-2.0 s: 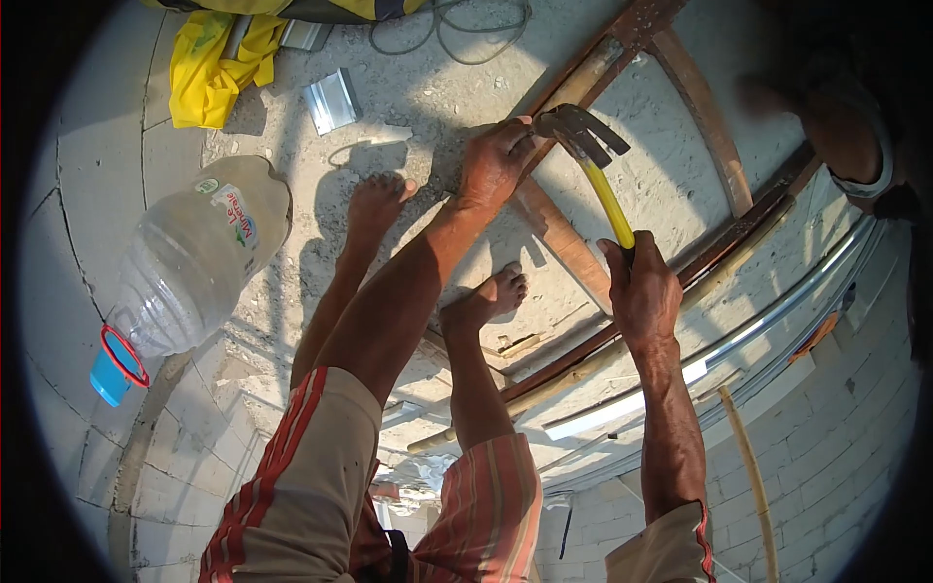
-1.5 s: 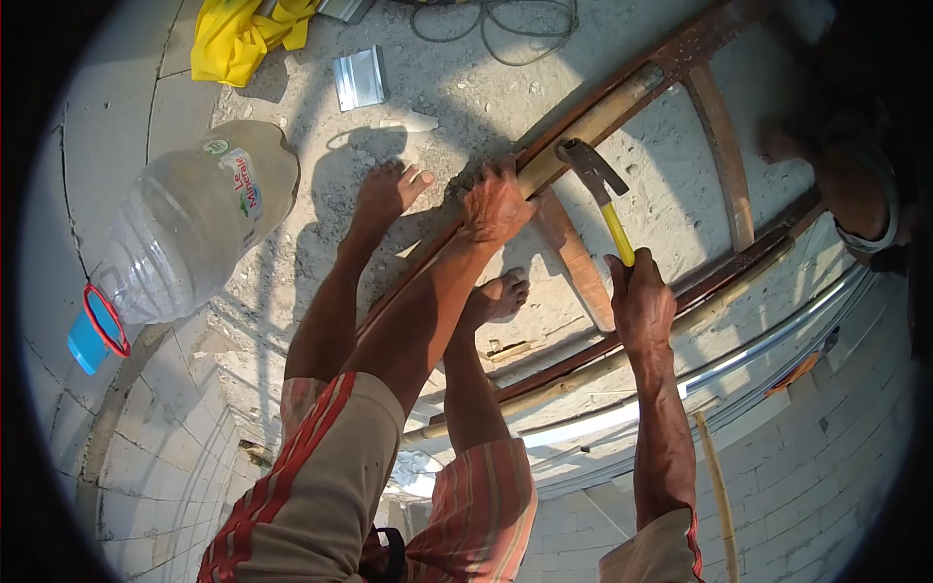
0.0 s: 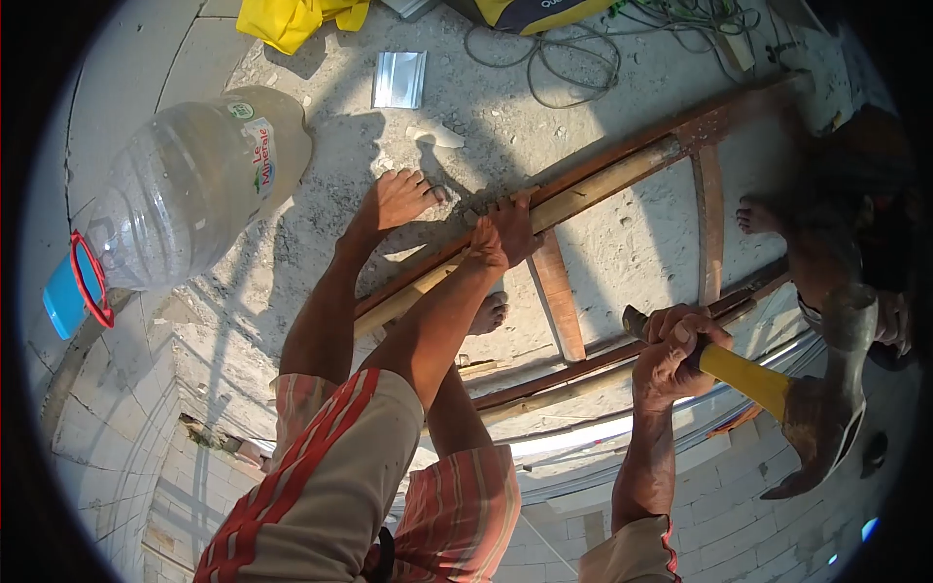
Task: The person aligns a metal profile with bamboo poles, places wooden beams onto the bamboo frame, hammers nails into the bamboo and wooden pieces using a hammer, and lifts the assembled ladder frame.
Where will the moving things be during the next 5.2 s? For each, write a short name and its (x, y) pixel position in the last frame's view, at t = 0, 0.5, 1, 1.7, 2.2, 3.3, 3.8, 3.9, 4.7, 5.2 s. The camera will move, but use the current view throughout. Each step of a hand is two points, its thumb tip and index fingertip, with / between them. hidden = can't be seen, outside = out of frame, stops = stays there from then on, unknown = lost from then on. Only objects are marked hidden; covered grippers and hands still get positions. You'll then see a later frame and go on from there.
yellow-handled claw hammer: (746, 379) (765, 396) (789, 390) (618, 295) (621, 286) (596, 361) (416, 508) (375, 514) (256, 469) (271, 493)
wood and bamboo ladder frame: (558, 296) (558, 296) (558, 296) (558, 296) (558, 296) (558, 296) (562, 301) (563, 302) (580, 340) (584, 356)
left hand: (539, 238)/(518, 199) (540, 238)/(519, 201) (540, 236)/(519, 201) (540, 229)/(520, 194) (537, 218)/(515, 183) (543, 240)/(518, 200) (534, 243)/(522, 235) (532, 246)/(521, 229) (550, 303)/(556, 251) (556, 324)/(564, 260)
right hand: (687, 332)/(682, 318) (714, 338)/(701, 321) (727, 318)/(715, 306) (603, 281)/(615, 293) (605, 289)/(615, 304) (569, 365)/(566, 374) (398, 501)/(393, 513) (356, 508)/(353, 520) (232, 475)/(220, 471) (252, 496)/(237, 496)

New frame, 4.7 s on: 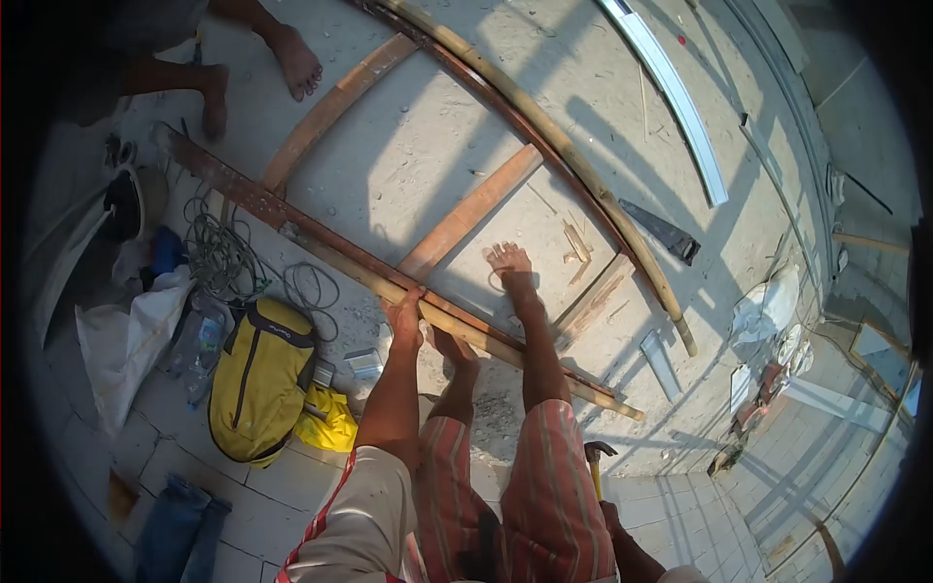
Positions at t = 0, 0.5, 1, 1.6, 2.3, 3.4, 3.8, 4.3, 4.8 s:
yellow-handled claw hammer: (598, 481) (604, 485) (585, 516) (657, 491) (690, 379) (717, 389) (727, 379) (746, 366) (762, 347)
wood and bamboo ladder frame: (471, 211) (479, 207) (485, 210) (510, 212) (634, 258) (710, 298) (714, 288) (725, 270) (722, 255)
left hand: (421, 288)/(396, 284) (426, 290)/(393, 286) (429, 288)/(403, 284) (449, 282)/(428, 279) (496, 284)/(493, 290) (612, 287)/(551, 288) (596, 296)/(528, 290) (657, 260)/(598, 240) (738, 196)/(690, 162)
right hand: (579, 504)/(585, 508) (586, 502)/(591, 511) (571, 530)/(575, 539) (639, 497)/(636, 505) (685, 390)/(680, 395) (714, 402)/(706, 406) (724, 396)/(716, 398) (741, 377)/(733, 380) (756, 353)/(749, 357)

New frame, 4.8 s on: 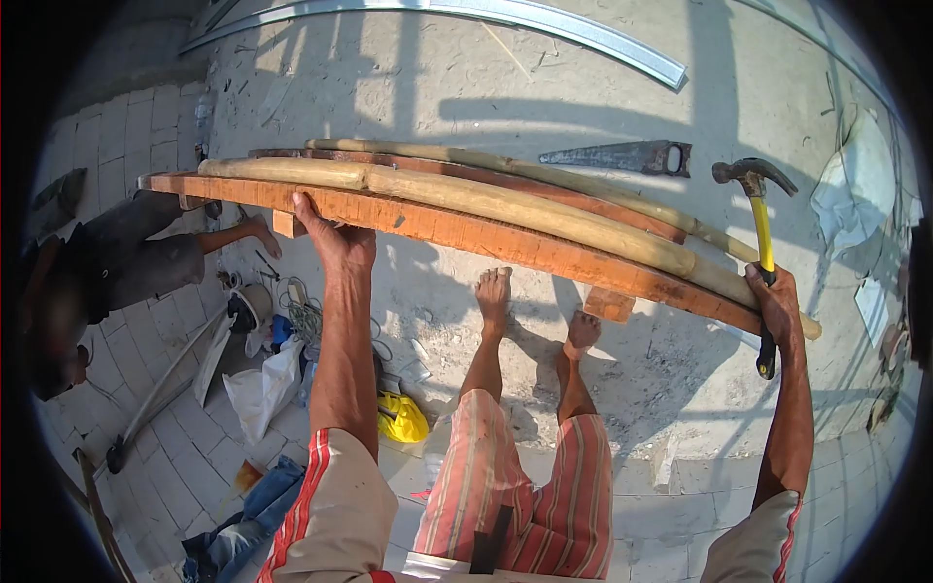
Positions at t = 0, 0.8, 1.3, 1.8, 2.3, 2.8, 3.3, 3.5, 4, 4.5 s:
yellow-handled claw hammer: (765, 254) (740, 320) (645, 246) (488, 174) (470, 181) (468, 184) (468, 187) (474, 165) (484, 113) (666, 285)
wood and bamboo ladder frame: (423, 197) (392, 195) (364, 225) (366, 232) (366, 234) (369, 236) (374, 239) (370, 240) (362, 234) (342, 203)
left hand: (298, 194)/(323, 176) (304, 226)/(323, 213) (299, 294)/(334, 282) (298, 319)/(335, 303) (298, 320)/(331, 301) (299, 325)/(332, 304) (309, 334)/(340, 314) (306, 331)/(338, 311) (305, 318)/(337, 307) (298, 258)/(334, 243)
right hand: (750, 268)/(749, 278) (719, 331)/(717, 340) (615, 266)/(632, 266) (475, 193)/(492, 193) (458, 198)/(475, 203) (458, 196)/(475, 201) (469, 187)/(485, 183) (455, 183)/(470, 194) (465, 136)/(485, 153) (634, 320)/(644, 331)

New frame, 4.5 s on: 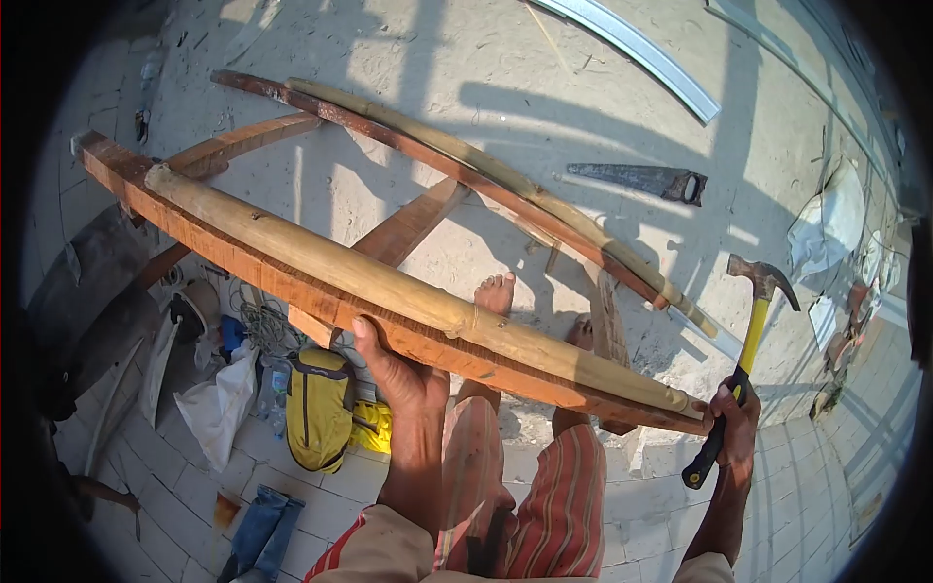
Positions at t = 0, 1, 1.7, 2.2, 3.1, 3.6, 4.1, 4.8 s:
yellow-handled claw hammer: (748, 356) (811, 322) (777, 355) (693, 317) (689, 284) (684, 290) (707, 290) (714, 245)
wood and bamboo ladder frame: (404, 230) (510, 185) (506, 130) (441, 113) (480, 78) (455, 84) (515, 120) (505, 133)
left hand: (348, 324)/(382, 285) (571, 41)/(551, 12) outside outside (596, 15)/outside (440, 97)/(456, 73) (547, 118)/(532, 117) (564, 94)/(536, 90)
right hand: (724, 384)/(722, 388) (793, 322)/(790, 320) (779, 343)/(783, 337) (700, 304)/(700, 287) (689, 274)/(693, 253) (688, 284)/(682, 264) (720, 276)/(712, 266) (715, 234)/(703, 231)

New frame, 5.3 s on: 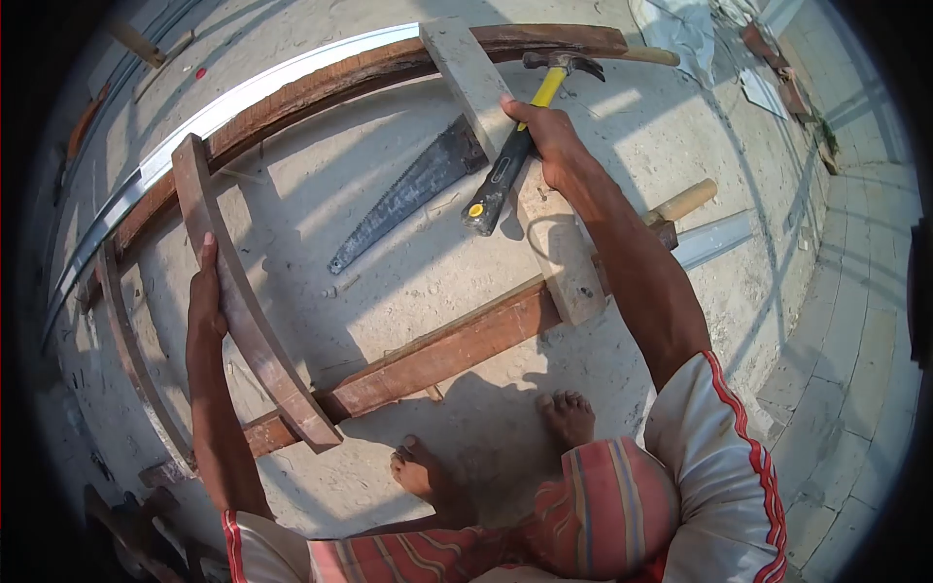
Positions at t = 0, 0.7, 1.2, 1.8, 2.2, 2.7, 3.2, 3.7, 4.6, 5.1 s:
yellow-handled claw hammer: (531, 114) (533, 117) (506, 119) (508, 100) (508, 104) (511, 122) (626, 157) (693, 182) (722, 353) (715, 352)
wood and bamboo ladder frame: (241, 303) (256, 324) (268, 320) (272, 324) (273, 333) (256, 312) (229, 302) stops
hand saw: (415, 187) (415, 187) (415, 187) (415, 187) (415, 187) (415, 187) (432, 173) (404, 183) (313, 202) (295, 209)
left hand: (209, 235)/(232, 254) (221, 252)/(250, 268) (221, 254)/(247, 267) (213, 272)/(222, 277) (404, 475)/(394, 459) (396, 435)/(398, 417) (438, 174)/(424, 144) (472, 171)/(482, 142) (327, 230)/(337, 207) (576, 243)/(565, 213)
right hand: (505, 100)/(504, 121) (507, 112)/(505, 131) (484, 110)/(481, 122) (475, 93)/(472, 104) (479, 102)/(475, 111) (488, 111)/(483, 121) (598, 149)/(589, 161) (666, 185)/(650, 190) (698, 357)/(705, 358) (664, 375)/(668, 362)

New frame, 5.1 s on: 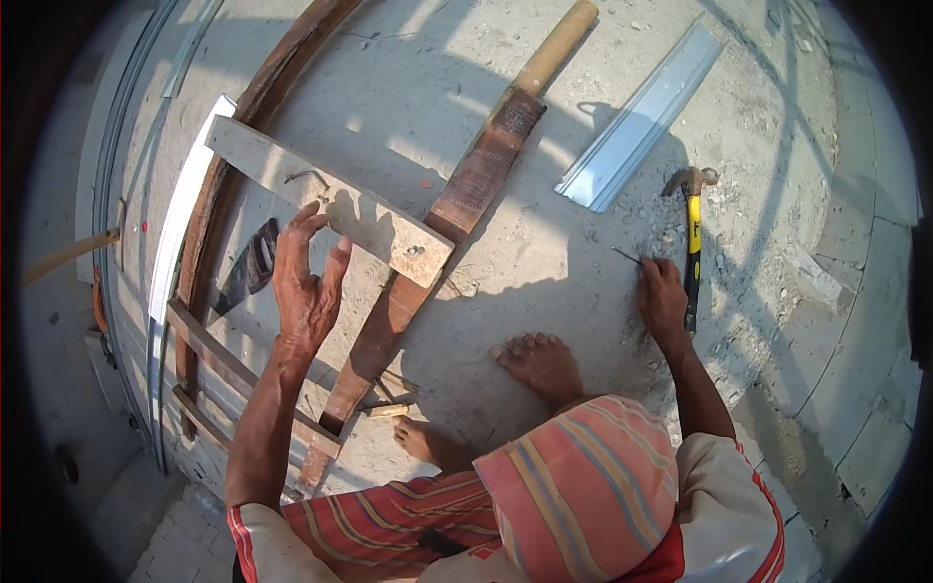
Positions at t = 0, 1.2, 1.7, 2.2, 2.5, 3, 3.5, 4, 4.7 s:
yellow-handled claw hammer: (694, 245) (694, 245) (694, 245) (696, 248) (693, 246) (694, 247) (667, 115) (198, 98) (174, 133)
metal nail: (627, 257) (551, 260) (181, 154) (196, 130) (195, 133) (202, 122) stops
left hand: (346, 242)/(324, 219) (522, 284)/(531, 254) (168, 149)/(180, 147) (196, 123)/(207, 121) (192, 126)/(204, 122) (200, 126)/(211, 124) stops
right hand: (646, 278)/(645, 260) (561, 267)/(561, 256) (594, 189)/(603, 150) (703, 263)/(729, 254) (685, 263)/(701, 253) (686, 252)/(691, 258) (661, 144)/(677, 144) (263, 114)/(281, 107) (197, 130)/(224, 104)

